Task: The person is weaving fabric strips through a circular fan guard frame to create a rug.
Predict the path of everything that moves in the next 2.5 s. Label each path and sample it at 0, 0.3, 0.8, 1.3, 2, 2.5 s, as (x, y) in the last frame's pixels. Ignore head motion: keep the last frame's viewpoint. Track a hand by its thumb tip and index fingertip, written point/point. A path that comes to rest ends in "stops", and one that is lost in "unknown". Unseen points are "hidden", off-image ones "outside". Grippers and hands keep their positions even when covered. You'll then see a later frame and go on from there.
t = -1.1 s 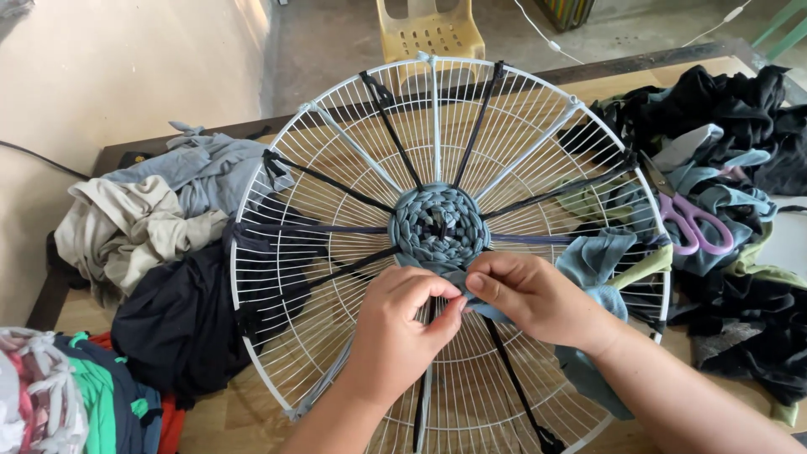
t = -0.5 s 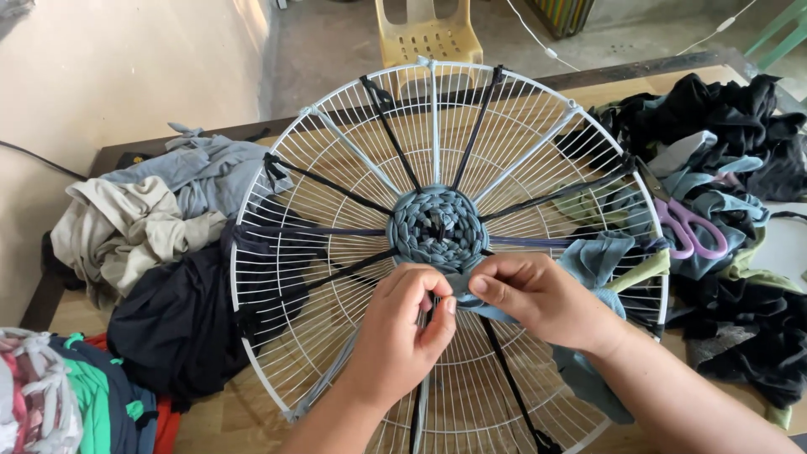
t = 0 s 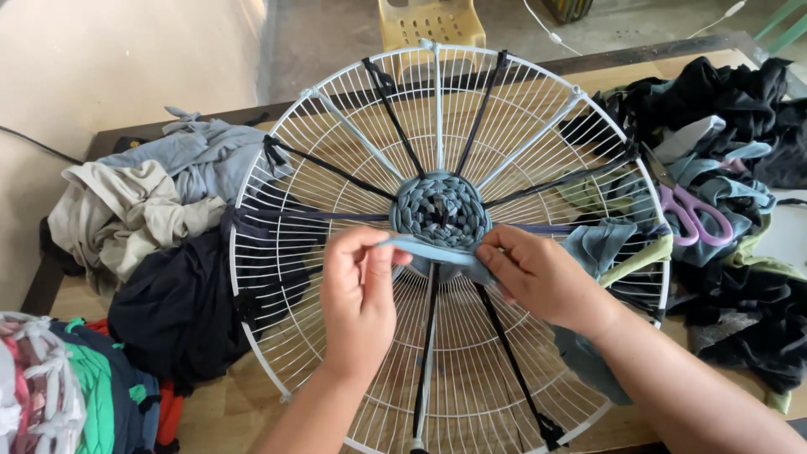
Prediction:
blue-gray fabric strip: (555, 262) (546, 237) (515, 268) (530, 257) (532, 251) (493, 278)
white wire fan guard with woven center: (441, 230) (428, 225) (425, 233) (430, 227) stops
left hand: (388, 248)/(381, 236) (325, 222)/(331, 220) (455, 300)/(450, 294) (435, 273)/(426, 262) (443, 271)/(438, 265) (470, 303)/(467, 284)
right hand: (482, 255)/(481, 262) (549, 219)/(532, 209) (481, 301)/(448, 260) (573, 319)/(555, 296) (583, 309)/(586, 302) (498, 272)/(476, 253)

